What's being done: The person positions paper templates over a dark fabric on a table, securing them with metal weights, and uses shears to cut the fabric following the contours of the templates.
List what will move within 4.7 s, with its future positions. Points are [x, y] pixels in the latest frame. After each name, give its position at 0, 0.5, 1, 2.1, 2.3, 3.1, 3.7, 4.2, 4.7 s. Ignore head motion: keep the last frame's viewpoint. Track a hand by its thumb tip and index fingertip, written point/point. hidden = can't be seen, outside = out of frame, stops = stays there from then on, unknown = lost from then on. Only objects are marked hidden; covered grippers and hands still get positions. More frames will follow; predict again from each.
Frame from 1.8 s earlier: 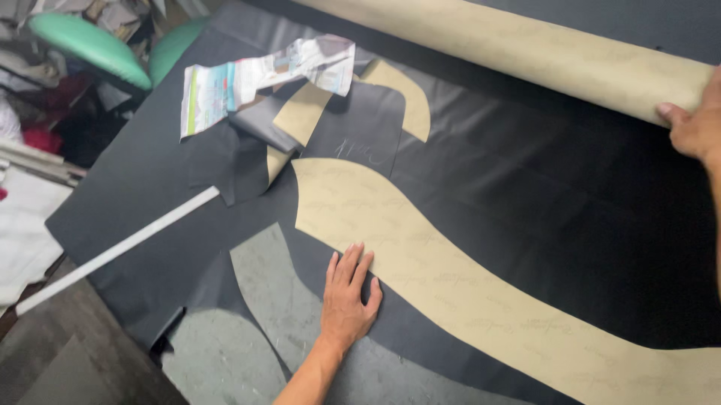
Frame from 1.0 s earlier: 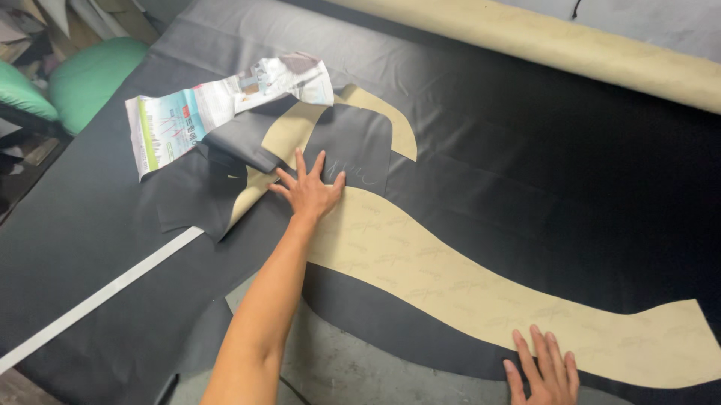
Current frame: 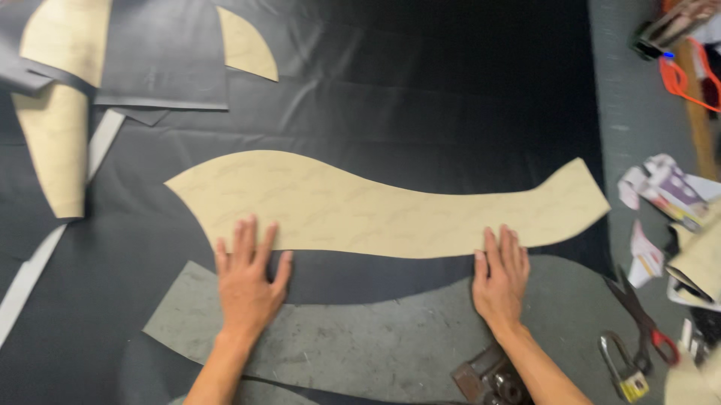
long curved beige template: [389, 223] [420, 227] [429, 230] [459, 233] [462, 230] [449, 226] stops
printed paper pattern: [20, 39] [130, 39] stops
yellow padlock: [625, 371] [625, 371] [625, 371] [625, 371] [625, 371] [625, 371] [625, 371] [625, 371] [643, 358]
left hand: [289, 255]/[272, 222] [287, 257]/[275, 233] [323, 275]/[314, 251] [314, 272]/[307, 250] [323, 267]/[318, 246] [324, 268]/[318, 246] [324, 272]/[316, 252] [465, 346]/[463, 320] outside/[518, 378]
right hand: [476, 256]/[487, 230] [563, 248]/[572, 224] [569, 255]/[573, 230] [565, 266]/[569, 244] [577, 264]/[581, 240] [576, 254]/[581, 230] [576, 254]/[582, 230] [555, 370]/[553, 339] [654, 366]/[665, 336]

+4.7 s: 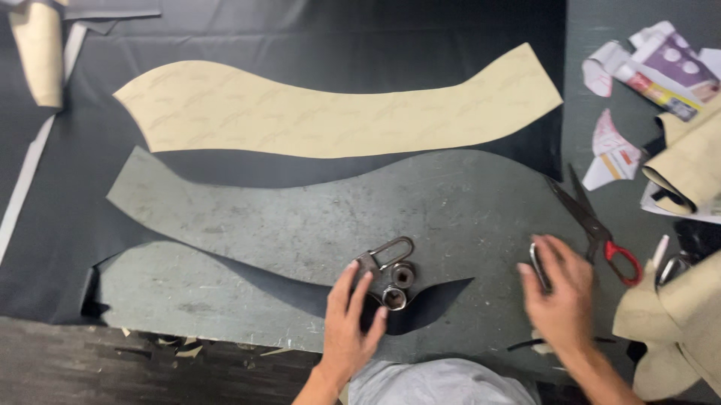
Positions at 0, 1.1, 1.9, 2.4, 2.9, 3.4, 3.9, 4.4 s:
yellow padlock: [541, 268] [423, 202] [261, 132] [261, 132] [261, 132] [254, 120] [227, 132] [227, 132]
rusty brown padlock: [383, 256] [383, 256] [383, 256] [399, 209] [462, 81] [475, 82] stops
dark metal socket: [402, 275] [363, 266] [122, 104] [124, 111] stops
shiny chrome socket: [394, 299] [384, 271] [367, 174] [357, 118] [382, 120] [396, 121] [395, 132] [370, 130]
red and black handled shears: [597, 231] [597, 231] [597, 231] [597, 231] [590, 236] [583, 240] [577, 244] [566, 253]
left hand: [382, 310]/[366, 274] [379, 286]/[379, 256] [147, 112]/[106, 91] [375, 110]/[359, 83] [383, 123]/[355, 86] [283, 127]/[264, 103] [401, 146]/[395, 110] [467, 124]/[463, 84]
right hand: [523, 268]/[537, 238] [423, 223]/[420, 178] [297, 231]/[287, 202] [399, 237]/[397, 213] [473, 80]/[491, 94] [525, 141]/[530, 139] [572, 288]/[588, 274] [563, 304]/[580, 272]

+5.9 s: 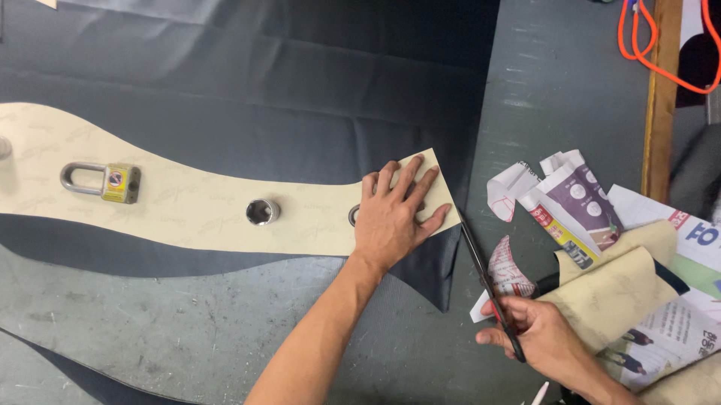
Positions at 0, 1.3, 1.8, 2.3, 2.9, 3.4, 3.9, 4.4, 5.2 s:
red and black handled shears: [489, 287] [477, 248] [471, 238] [531, 236] [526, 201] [530, 204] [525, 200] [529, 201] [508, 218]
left hand: [446, 208]/[434, 168] [431, 195]/[427, 164] [431, 196]/[426, 163] [438, 198]/[428, 161] [442, 213]/[433, 149] [449, 204]/[437, 177] [444, 266]/[423, 231] [453, 279]/[424, 232] [455, 284]/[410, 232]
right hand: [478, 337]/[484, 320] [465, 289]/[474, 281] [455, 272]/[465, 265] [550, 287]/[547, 270] [593, 216]/[554, 210] [593, 213]/[555, 214] [583, 213]/[546, 213] [586, 215]/[554, 215] [567, 239]/[548, 228]

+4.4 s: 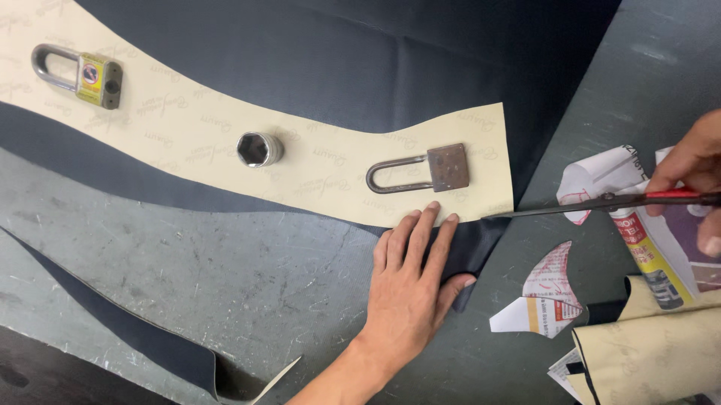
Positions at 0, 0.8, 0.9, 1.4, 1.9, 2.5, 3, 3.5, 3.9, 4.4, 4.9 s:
red and black handled shears: [611, 202] [577, 218] [574, 217] [536, 225] [507, 230] [487, 243] [461, 237] [421, 219] [391, 217] [354, 208] [330, 203]
dark fabric offcut strip: [473, 247] [460, 254] [459, 254] [452, 253] [445, 256] [440, 267] [429, 271] [427, 282] [432, 298] stops
left hand: [472, 281]/[450, 218] [472, 288]/[430, 217] [470, 287]/[426, 217] [465, 289]/[443, 259] [465, 308]/[445, 274] [442, 301]/[436, 289] [435, 315]/[431, 304] [431, 325]/[427, 317] [434, 338]/[431, 330] [446, 347]/[441, 338] [456, 362]/[453, 349]
right hand: [686, 235]/[636, 220] [645, 262]/[621, 237] [640, 266]/[606, 234] [604, 279]/[584, 242] [554, 292]/[548, 256] [517, 304]/[512, 276] [483, 303]/[485, 266] [439, 285]/[454, 253] [403, 282]/[426, 254] [369, 266]/[386, 235] [342, 260]/[359, 229]

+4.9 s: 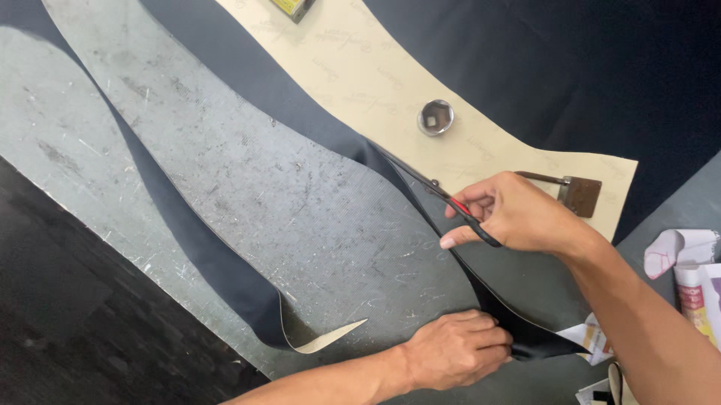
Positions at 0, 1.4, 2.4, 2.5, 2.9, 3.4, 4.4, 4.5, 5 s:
red and black handled shears: [437, 189] [399, 184] [391, 178] [392, 180] [393, 183] [391, 178] [340, 132] [331, 121] [308, 92]
dark fabric offcut strip: [490, 304] [340, 157] [327, 153] [327, 154] [327, 155] [328, 151] [322, 144] [319, 140] [312, 133]
left hand: [501, 368]/[502, 356] [302, 143]/[324, 163] [298, 148]/[306, 166] [298, 148]/[306, 166] [300, 149]/[306, 166] [300, 148]/[304, 166] [303, 147]/[304, 167] stops
right hand: [439, 246]/[451, 222] [385, 232]/[410, 217] [379, 234]/[404, 214] [379, 233]/[405, 216] [378, 238]/[408, 219] [372, 227]/[405, 219] [319, 179]/[352, 168] [312, 169]/[343, 160] [292, 132]/[323, 128]

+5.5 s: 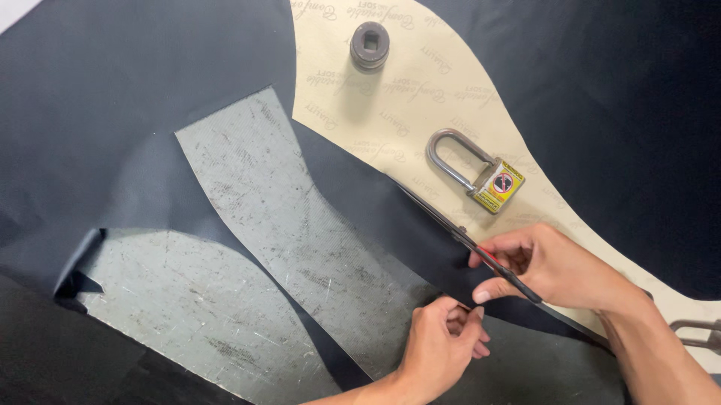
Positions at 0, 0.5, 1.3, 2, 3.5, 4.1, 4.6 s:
red and black handled shears: [460, 234] [427, 202] [390, 169] [527, 307] [326, 228] [338, 213] [346, 192]
dark fabric offcut strip: [451, 268] [441, 259] [446, 264] [359, 198] stops
left hand: [481, 312]/[477, 324] [483, 308]/[484, 312] [483, 315]/[482, 320] [263, 364]/[255, 336] [351, 88]/[358, 53] [321, 43]/[359, 13] [314, 27]/[362, 8]
right hand: [470, 299]/[473, 272] [438, 266]/[445, 237] [399, 231]/[414, 206] [506, 358]/[509, 331] [274, 273]/[295, 261] [292, 254]/[310, 244] [303, 238]/[319, 231]

